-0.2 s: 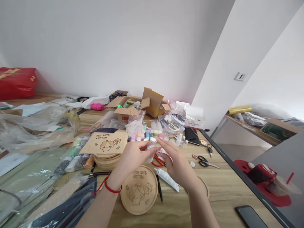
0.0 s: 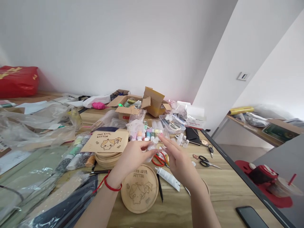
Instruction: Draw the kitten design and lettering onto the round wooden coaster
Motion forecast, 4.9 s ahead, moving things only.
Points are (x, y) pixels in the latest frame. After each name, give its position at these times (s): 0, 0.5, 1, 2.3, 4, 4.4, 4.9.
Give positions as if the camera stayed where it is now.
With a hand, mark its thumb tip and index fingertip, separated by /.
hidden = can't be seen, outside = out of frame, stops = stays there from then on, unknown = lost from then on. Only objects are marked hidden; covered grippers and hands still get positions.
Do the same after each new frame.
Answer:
small translucent bottle with white contents: (151, 153) (151, 159) (150, 161) (148, 156) (141, 148) stops
small clear bottle stopper: (156, 141) (155, 148) (155, 148) (163, 143) (195, 156) (190, 164) (190, 165)
left hand: (158, 150)/(155, 151) (158, 154)/(154, 160) (157, 154)/(149, 163) (153, 158)/(146, 162) (145, 152)/(140, 150) stops
right hand: (168, 153)/(157, 136) (167, 153)/(155, 146) (166, 155)/(154, 146) (173, 147)/(164, 143) (195, 157)/(195, 157) (192, 167)/(191, 161) (193, 164)/(192, 161)

